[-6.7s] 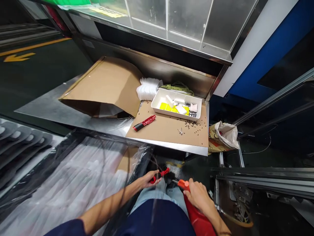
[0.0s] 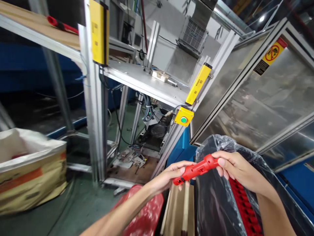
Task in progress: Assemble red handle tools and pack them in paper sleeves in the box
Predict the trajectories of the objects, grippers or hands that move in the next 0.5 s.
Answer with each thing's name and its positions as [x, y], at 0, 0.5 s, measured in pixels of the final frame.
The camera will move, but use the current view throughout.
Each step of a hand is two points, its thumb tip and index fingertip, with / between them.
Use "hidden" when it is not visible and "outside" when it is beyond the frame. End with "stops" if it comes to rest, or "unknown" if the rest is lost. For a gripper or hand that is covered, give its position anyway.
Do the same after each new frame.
plain red handle shell: [196, 170] [164, 164]
left hand: [187, 169]/[196, 166] [153, 169]/[171, 168]
right hand: [215, 158]/[207, 163] [185, 128]/[188, 145]

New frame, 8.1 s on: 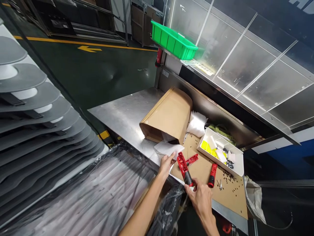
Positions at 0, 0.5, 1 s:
right hand: [188, 185]/[190, 183] [187, 182]/[189, 178] [187, 176]/[193, 168]

